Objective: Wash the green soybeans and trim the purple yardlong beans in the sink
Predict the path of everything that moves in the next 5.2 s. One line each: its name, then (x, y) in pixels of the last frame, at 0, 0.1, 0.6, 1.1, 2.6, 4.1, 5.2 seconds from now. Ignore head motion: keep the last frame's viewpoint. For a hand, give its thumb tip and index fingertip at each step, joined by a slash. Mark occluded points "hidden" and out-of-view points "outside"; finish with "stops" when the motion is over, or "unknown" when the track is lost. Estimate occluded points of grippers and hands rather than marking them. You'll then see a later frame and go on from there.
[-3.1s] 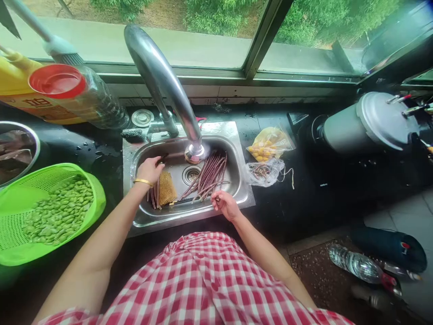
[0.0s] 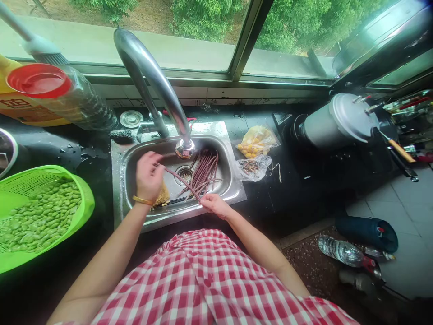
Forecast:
purple yardlong bean: hidden hidden hidden hidden hidden (195, 180) (201, 187)
left hand: (169, 169)/(171, 164) (192, 188)/(195, 185) (203, 200)/(204, 198) (204, 191)/(204, 192) unknown
right hand: (199, 200)/(201, 205) (200, 197)/(203, 202) (205, 199)/(206, 201) (204, 191)/(205, 193) (212, 182)/(211, 188) (213, 189)/(211, 192) (204, 188)/(205, 198)

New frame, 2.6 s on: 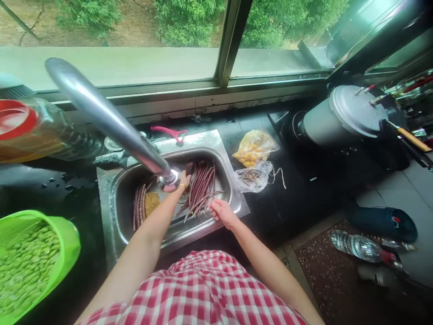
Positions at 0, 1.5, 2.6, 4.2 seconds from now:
purple yardlong bean: hidden (189, 208) (196, 216) hidden
right hand: (210, 203)/(209, 208) (210, 218)/(208, 220) (199, 218)/(203, 228) (255, 174)/(249, 174)

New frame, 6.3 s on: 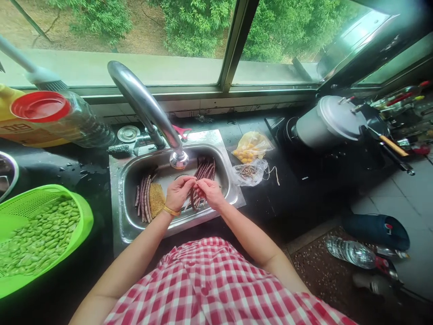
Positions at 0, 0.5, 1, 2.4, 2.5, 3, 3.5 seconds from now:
purple yardlong bean: (192, 193) (169, 193) (195, 199) hidden hidden hidden hidden
purple yardlong bean: hidden hidden hidden hidden hidden (192, 179) (175, 189)
left hand: (192, 179)/(193, 179) (144, 162)/(147, 162) (201, 204)/(203, 204) (189, 173)/(190, 173) (197, 172)/(197, 172) (196, 187)/(199, 185) (208, 201)/(208, 201)
right hand: (199, 182)/(196, 188) (200, 207)/(199, 214) (202, 203)/(204, 210) (212, 189)/(211, 189) (212, 187)/(210, 189) (217, 177)/(215, 190) (208, 200)/(208, 207)

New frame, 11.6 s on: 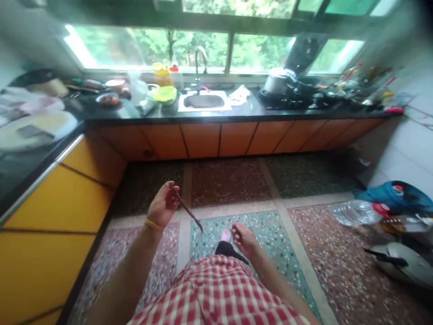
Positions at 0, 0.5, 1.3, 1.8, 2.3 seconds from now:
purple yardlong bean: (189, 211) (180, 119) (189, 90) (190, 105) hidden
left hand: (168, 184)/(173, 183) (172, 102)/(172, 104) (188, 79)/(188, 82) (198, 101)/(198, 103) (210, 97)/(211, 99)
right hand: (234, 224)/(233, 228) (229, 142)/(229, 143) (234, 92)/(233, 93) (224, 91)/(223, 95) (215, 94)/(214, 97)

